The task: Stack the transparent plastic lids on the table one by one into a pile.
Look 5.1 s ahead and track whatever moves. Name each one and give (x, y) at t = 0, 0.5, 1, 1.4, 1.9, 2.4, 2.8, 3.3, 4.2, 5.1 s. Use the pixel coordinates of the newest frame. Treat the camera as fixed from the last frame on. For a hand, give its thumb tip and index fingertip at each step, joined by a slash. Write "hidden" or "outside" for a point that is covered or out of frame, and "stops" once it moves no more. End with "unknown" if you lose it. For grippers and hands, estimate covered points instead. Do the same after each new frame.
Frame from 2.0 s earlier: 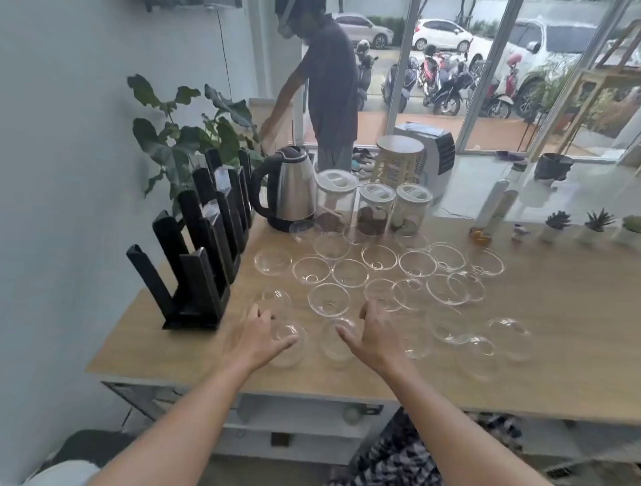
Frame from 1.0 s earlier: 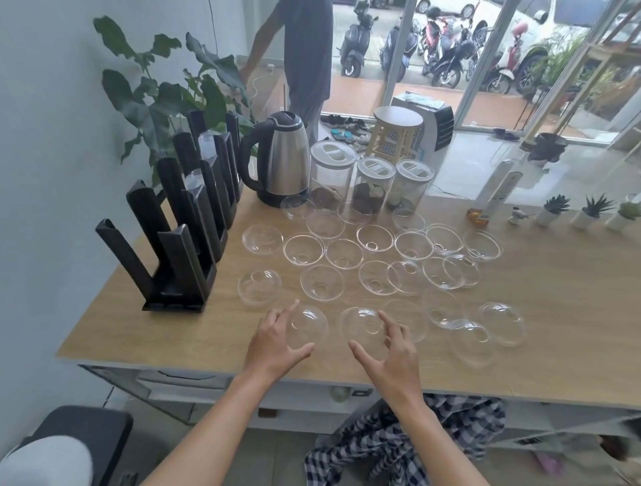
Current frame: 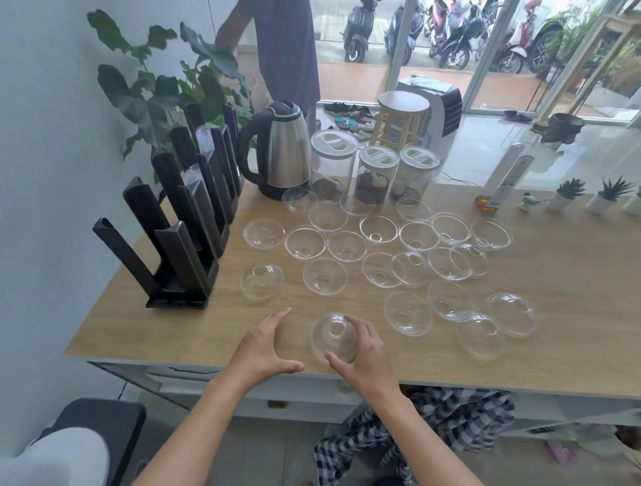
stack of clear plastic dome lids: hidden (348, 330) (360, 323) (363, 323) (368, 327) (407, 320) (410, 322) (410, 324) (393, 319) (393, 319)
clear plastic dome lid: (408, 313) (408, 313) (409, 304) (370, 299) hidden hidden hidden hidden hidden hidden
clear plastic dome lid: (480, 336) (480, 336) (480, 336) (480, 336) (480, 336) (482, 334) (497, 323) (410, 321) hidden hidden
clear plastic dome lid: (324, 276) (324, 276) (324, 276) (324, 276) (324, 276) (324, 276) (324, 276) (324, 276) (330, 272) (399, 311)
left hand: (306, 365)/(289, 302) (360, 352)/(340, 302) (373, 344)/(348, 291) (384, 327)/(359, 276) (380, 348)/(361, 299) (416, 341)/(399, 297) (422, 348)/(398, 291) (356, 335)/(352, 288) (349, 286)/(310, 248) (334, 296)/(301, 250)
right hand: (326, 354)/(343, 314) (396, 347)/(403, 327) (406, 319)/(408, 314) (394, 305)/(392, 302) (432, 318)/(436, 311) (465, 342)/(481, 327) (474, 338)/(505, 325) (395, 345)/(419, 307) (402, 314)/(419, 290) (384, 322)/(404, 289)

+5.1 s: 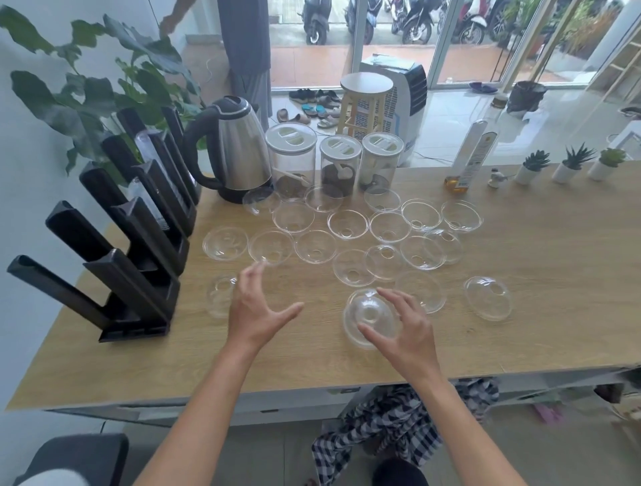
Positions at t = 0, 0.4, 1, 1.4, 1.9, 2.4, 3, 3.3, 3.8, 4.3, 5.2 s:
stack of clear plastic dome lids: (367, 323) (361, 320) (366, 323) (373, 321) (390, 314) (407, 316) (396, 314) (399, 313) (403, 312) (391, 313) (393, 316)
clear plastic dome lid: (224, 296) (233, 292) (361, 306) hidden hidden hidden hidden hidden hidden hidden hidden
clear plastic dome lid: (421, 293) (421, 293) (421, 293) (426, 292) (452, 286) (405, 289) hidden hidden hidden hidden hidden
clear plastic dome lid: (488, 298) (488, 298) (488, 298) (488, 298) (488, 298) (488, 298) (485, 295) (472, 302) (397, 309) hidden hidden
left hand: (303, 305)/(264, 260) (254, 303)/(219, 272) (373, 326)/(353, 274) (387, 342)/(360, 292) (408, 335)/(365, 284) (435, 315)/(388, 266) (413, 334)/(383, 284) (419, 334)/(378, 282) (367, 301)/(335, 286) (367, 276)/(336, 253) (376, 288)/(353, 238)
right hand: (358, 327)/(376, 289) (350, 336)/(362, 297) (412, 322)/(422, 299) (430, 315)/(430, 309) (462, 290)/(463, 281) (434, 289)/(424, 282) (467, 296)/(493, 271) (462, 310)/(477, 285) (397, 327)/(403, 286) (383, 331)/(391, 290) (412, 289)/(428, 270)

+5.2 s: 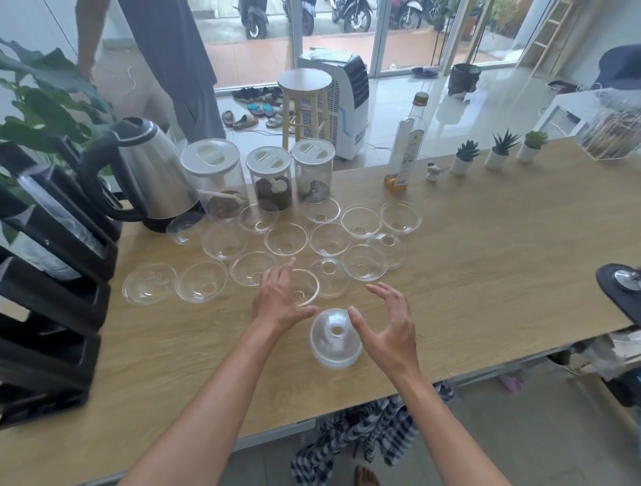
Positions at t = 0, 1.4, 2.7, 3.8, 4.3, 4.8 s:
stack of clear plastic dome lids: (335, 338) (335, 338) (326, 313) (343, 309) (355, 306) (352, 310)
clear plastic dome lid: (296, 287) (340, 309) hidden hidden hidden hidden
clear plastic dome lid: (364, 263) (364, 263) (356, 273) hidden hidden hidden
clear plastic dome lid: (386, 252) (386, 252) (386, 252) (386, 252) (387, 260) (350, 292)
left hand: (319, 309)/(290, 258) (302, 300)/(295, 293) (343, 331)/(305, 273) (359, 330)/(332, 279) (374, 330)/(335, 272) (292, 273)/(266, 258)
right hand: (348, 311)/(365, 287) (334, 342)/(340, 286) (364, 283)/(368, 277) (381, 263)/(388, 243) (379, 272)/(394, 248) (345, 312)/(355, 273)

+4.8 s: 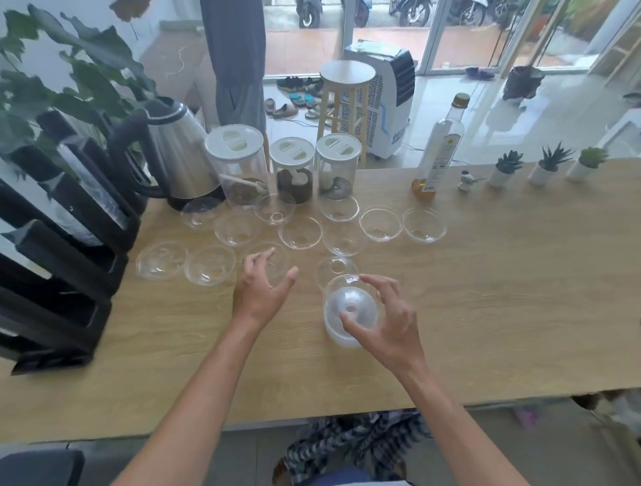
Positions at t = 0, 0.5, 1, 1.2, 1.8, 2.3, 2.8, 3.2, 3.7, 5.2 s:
stack of clear plastic dome lids: (351, 317) (345, 319) (348, 321) (348, 321) (348, 321) (347, 317) (349, 320) (335, 318) (320, 315) (322, 318)
clear plastic dome lid: (352, 297) (347, 315) hidden hidden hidden hidden hidden hidden hidden hidden
clear plastic dome lid: (265, 263) (265, 257) (309, 254) (339, 263) (349, 297) (347, 312) hidden hidden hidden hidden
left hand: (296, 269)/(273, 249) (286, 273)/(258, 235) (335, 285)/(298, 224) (368, 305)/(334, 234) (271, 258)/(240, 240) (323, 291)/(319, 291) (350, 309)/(335, 306) (335, 309)/(323, 309) (316, 306)/(308, 308) (315, 306)/(303, 307)
right hand: (343, 317)/(359, 279) (333, 333)/(353, 294) (371, 271)/(371, 264) (369, 251)/(353, 257) (333, 318)/(349, 270) (329, 342)/(349, 289) (355, 319)/(362, 307) (338, 319)/(339, 314) (344, 287)/(343, 271) (326, 313)/(346, 303)

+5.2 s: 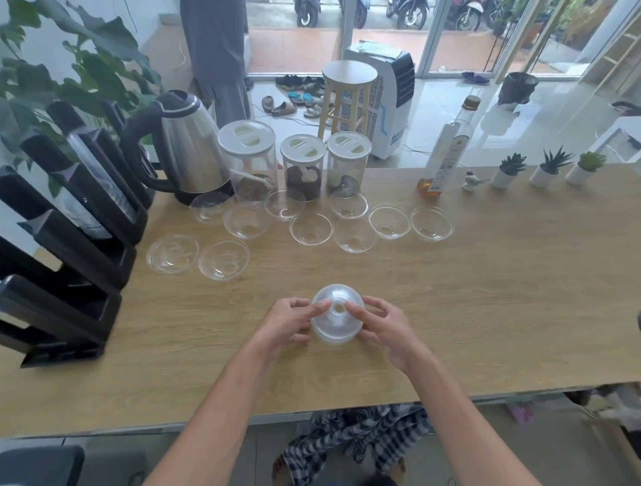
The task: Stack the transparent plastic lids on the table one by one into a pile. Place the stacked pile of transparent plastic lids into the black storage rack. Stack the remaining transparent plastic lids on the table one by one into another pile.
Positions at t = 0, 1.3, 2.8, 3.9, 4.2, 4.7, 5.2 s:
stack of clear plastic dome lids: (338, 313) (55, 248) (51, 297) (66, 310) stops
left hand: (332, 301)/(315, 303) (1, 245)/(2, 229) (2, 282)/(46, 289) (32, 300)/(39, 303) (29, 303)/(36, 306) outside (36, 178)/(27, 156)
right hand: (343, 308)/(358, 299) (45, 249)/(119, 212) (25, 284)/(93, 287) (49, 300)/(98, 296) (51, 300)/(105, 299) (25, 266)/(83, 277) (188, 286)/(209, 261)

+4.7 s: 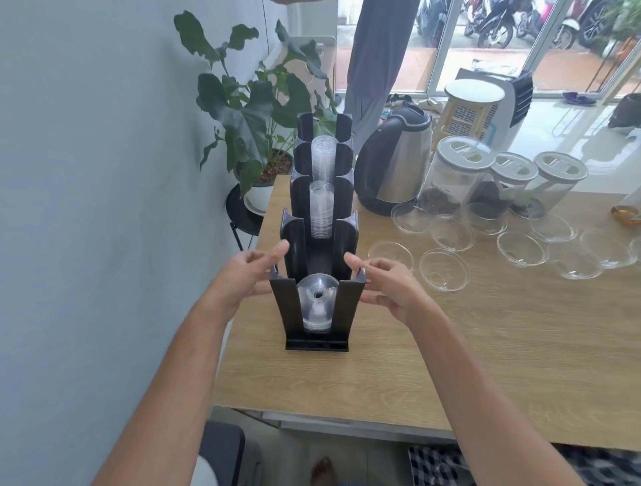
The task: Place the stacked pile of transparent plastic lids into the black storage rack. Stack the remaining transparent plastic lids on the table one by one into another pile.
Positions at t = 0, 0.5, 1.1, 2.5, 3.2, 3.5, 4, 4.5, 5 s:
clear plastic dome lid: (444, 271) (447, 271) (493, 296) (492, 309) (482, 307) (491, 304) (513, 294) (517, 297) (507, 302)
clear plastic dome lid: (522, 248) (522, 248) (522, 248) (498, 267) (475, 306) (485, 302) (510, 292) (517, 294) hidden
clear plastic dome lid: (575, 263) (575, 263) (575, 263) (575, 263) (571, 257) (565, 260) (570, 256) (533, 272) (502, 298)
left hand: (288, 242)/(279, 257) (406, 183)/(364, 162) (490, 309)/(463, 262) (528, 284)/(488, 238) (493, 323)/(468, 278) (506, 321)/(473, 280) (532, 309)/(490, 257) (535, 297)/(504, 258) (514, 317)/(492, 273)
right hand: (344, 259)/(355, 274) (426, 293)/(435, 270) (502, 299)/(498, 295) (525, 270)/(523, 265) (548, 284)/(561, 262) (563, 286)/(557, 280) (559, 277)/(558, 272) (557, 269)/(540, 257) (514, 278)/(512, 285)

